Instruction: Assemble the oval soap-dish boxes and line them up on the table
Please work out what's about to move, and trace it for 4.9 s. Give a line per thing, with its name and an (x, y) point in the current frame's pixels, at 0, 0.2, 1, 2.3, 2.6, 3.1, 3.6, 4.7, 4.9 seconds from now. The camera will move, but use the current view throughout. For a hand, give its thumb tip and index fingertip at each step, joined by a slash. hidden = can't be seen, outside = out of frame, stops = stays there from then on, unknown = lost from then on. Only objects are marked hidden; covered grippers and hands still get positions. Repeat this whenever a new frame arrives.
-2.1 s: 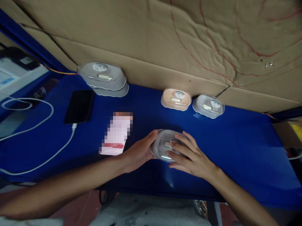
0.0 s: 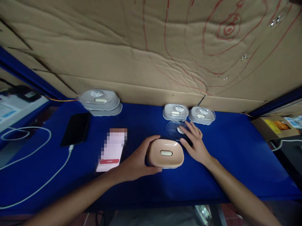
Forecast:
gray oval soap-dish tray: (176, 114) (176, 114) (176, 114) (176, 114) (176, 114) (176, 114) (176, 114) (179, 118) (171, 134)
peach oval soap-dish tray: (166, 154) (163, 148) (182, 128) (158, 145) (159, 144) (160, 145) (159, 145) (229, 126) (221, 120)
clear oval lid with sticker: (176, 110) (176, 110) (176, 110) (176, 110) (176, 110) (176, 110) (176, 110) (179, 114) (171, 130)
clear oval lid with sticker: (178, 130) (179, 131) (179, 131) (178, 129) (176, 130) (162, 143) (161, 143) (230, 124) (222, 118)
left hand: (162, 170)/(159, 136) (160, 162)/(154, 131) (157, 152)/(153, 131) (147, 134)/(157, 136) (147, 135)/(158, 135) (148, 136)/(156, 132) (148, 135)/(157, 133) (175, 124)/(178, 115) (163, 140)/(169, 131)
right hand: (180, 142)/(178, 129) (170, 164)/(166, 147) (187, 142)/(179, 133) (180, 139)/(182, 123) (181, 143)/(179, 128) (170, 157)/(166, 142) (169, 157)/(165, 142) (236, 132)/(236, 122) (226, 128)/(227, 117)

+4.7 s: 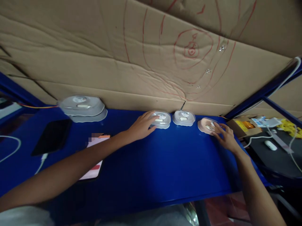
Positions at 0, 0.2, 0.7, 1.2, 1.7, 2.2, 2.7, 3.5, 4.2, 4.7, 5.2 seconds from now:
gray oval soap-dish tray: (184, 119) (184, 119) (184, 119) (184, 119) (184, 119) (184, 119) (184, 119) (184, 119) (184, 119) (184, 119) (157, 117)
gray oval soap-dish tray: (160, 121) (152, 135) (150, 151) (145, 150) (145, 149) (144, 144) (144, 142) (142, 143) (147, 145) (145, 146) (179, 145)
peach oval soap-dish tray: (208, 127) (202, 122) (178, 119) stops
clear oval lid with sticker: (184, 116) (184, 116) (184, 116) (184, 116) (184, 116) (184, 116) (184, 116) (184, 116) (184, 116) (184, 116) (157, 114)
clear oval lid with sticker: (160, 117) (152, 132) (150, 148) (147, 145) (165, 131) (166, 131) (166, 131) (166, 131) (153, 136) (149, 144) (179, 143)
clear oval lid with sticker: (209, 125) (202, 121) (179, 117) stops
left hand: (158, 127)/(162, 118) (146, 143)/(153, 133) (142, 163)/(149, 144) (147, 164)/(139, 134) (146, 165)/(142, 140) (143, 160)/(138, 134) (141, 150)/(139, 132) (137, 153)/(138, 129) (138, 150)/(142, 134) (137, 153)/(142, 134) (147, 127)/(151, 116)
right hand: (214, 132)/(214, 123) (206, 129)/(206, 119) (182, 125)/(182, 116) (152, 169)/(149, 141) (166, 143)/(165, 128) (154, 155)/(149, 145) (156, 151)/(152, 143) (155, 159)/(150, 143) (163, 151)/(159, 133) (154, 162)/(151, 142) (182, 154)/(181, 140)

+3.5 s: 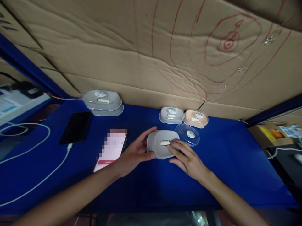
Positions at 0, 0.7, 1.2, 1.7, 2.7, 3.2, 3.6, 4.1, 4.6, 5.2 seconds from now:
gray oval soap-dish tray: (172, 116) (172, 116) (172, 116) (173, 116) (168, 148) (167, 152) (165, 148) (175, 137) (165, 145) (166, 154)
gray oval soap-dish tray: (163, 144) (167, 147) (167, 148) (200, 150) (205, 121) stops
clear oval lid with sticker: (172, 113) (172, 113) (172, 113) (174, 114) (169, 145) (185, 132) stops
clear oval lid with sticker: (188, 134) (174, 138) (170, 146) (199, 147) (205, 118) stops
left hand: (157, 154)/(155, 128) (156, 150)/(158, 134) (157, 154)/(159, 133) (164, 126)/(168, 115) (158, 160)/(159, 136) (158, 166)/(159, 138) (160, 161)/(156, 135) (154, 145)/(154, 133) (151, 140)/(154, 134) (158, 157)/(162, 142)
right hand: (172, 161)/(169, 144) (182, 154)/(178, 134) (171, 164)/(170, 144) (198, 159)/(199, 144) (174, 160)/(173, 139) (185, 142)/(184, 132) (170, 161)/(167, 150) (183, 152)/(177, 144) (179, 152)/(176, 137) (174, 156)/(172, 141)

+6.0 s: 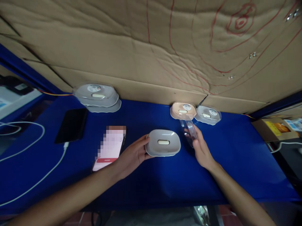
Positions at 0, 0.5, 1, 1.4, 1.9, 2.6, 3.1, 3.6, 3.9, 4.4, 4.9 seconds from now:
gray oval soap-dish tray: (163, 143) (165, 149) (174, 152) (223, 139) (220, 120) (192, 113) stops
peach oval soap-dish tray: (183, 112) (183, 112) (183, 112) (186, 111) (170, 136) (168, 145) (167, 147) (200, 120) (180, 133) (164, 146) (165, 146)
clear oval lid with sticker: (188, 131) (169, 147) (175, 150) (223, 136) (221, 117) (193, 110) stops
clear oval lid with sticker: (184, 109) (184, 109) (184, 109) (186, 109) (172, 133) (176, 136) (190, 130) (191, 131) (191, 131) (191, 131) (187, 134)
left hand: (151, 137)/(156, 135) (155, 143)/(162, 138) (158, 146)/(162, 140) (180, 132)/(186, 116) (160, 145)/(166, 135) (164, 151)/(158, 128) (164, 160)/(160, 131) (153, 136)/(154, 128) (150, 133)/(155, 128) (157, 138)/(167, 138) (153, 134)/(165, 137)
right hand: (191, 142)/(190, 125) (173, 167)/(170, 145) (177, 167)/(175, 144) (226, 150)/(228, 136) (222, 126)/(223, 115) (179, 152)/(179, 131) (178, 153)/(176, 137) (210, 129)/(198, 119) (184, 150)/(179, 135) (173, 162)/(164, 150) (191, 144)/(189, 125)

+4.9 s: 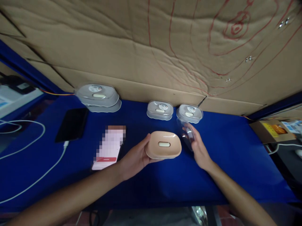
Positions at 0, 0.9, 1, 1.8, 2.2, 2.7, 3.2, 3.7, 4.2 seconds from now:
gray oval soap-dish tray: (160, 112) (160, 112) (160, 112) (160, 112) (162, 118) (169, 151) (167, 150) (162, 147) (194, 124)
peach oval soap-dish tray: (164, 146) (166, 152) (166, 152) (187, 146) (227, 129) (199, 117) stops
clear oval lid with sticker: (160, 109) (160, 109) (160, 109) (160, 109) (163, 115) (170, 148) (171, 143) (187, 133) (187, 133)
clear oval lid with sticker: (185, 134) (170, 150) (170, 150) (188, 145) (228, 127) (200, 114) stops
left hand: (152, 134)/(164, 137) (155, 139)/(166, 139) (155, 139)/(165, 138) (167, 147)/(168, 130) (160, 128)/(164, 117) (160, 162)/(167, 139) (164, 164)/(160, 133) (164, 162)/(158, 131) (149, 133)/(152, 130)
right hand: (189, 144)/(188, 125) (167, 171)/(164, 150) (166, 170)/(164, 151) (187, 161)/(187, 140) (226, 136)/(229, 125) (189, 133)/(191, 117) (177, 154)/(174, 135) (169, 166)/(166, 147) (197, 137)/(194, 122)

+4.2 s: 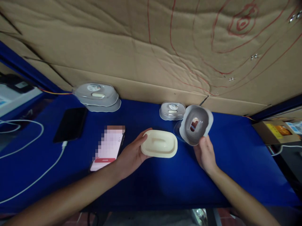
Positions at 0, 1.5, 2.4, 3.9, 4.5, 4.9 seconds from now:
gray oval soap-dish tray: (196, 125) hidden (207, 117) (187, 132) (173, 140) (175, 143)
clear oval lid with sticker: (178, 131) (178, 131) (178, 131) (169, 139) (173, 137) (176, 138)
left hand: (149, 134)/(152, 130) (159, 153)/(164, 149) (159, 155)/(164, 152) (157, 148)/(158, 140) (160, 148)/(159, 134) (161, 158)/(166, 140)

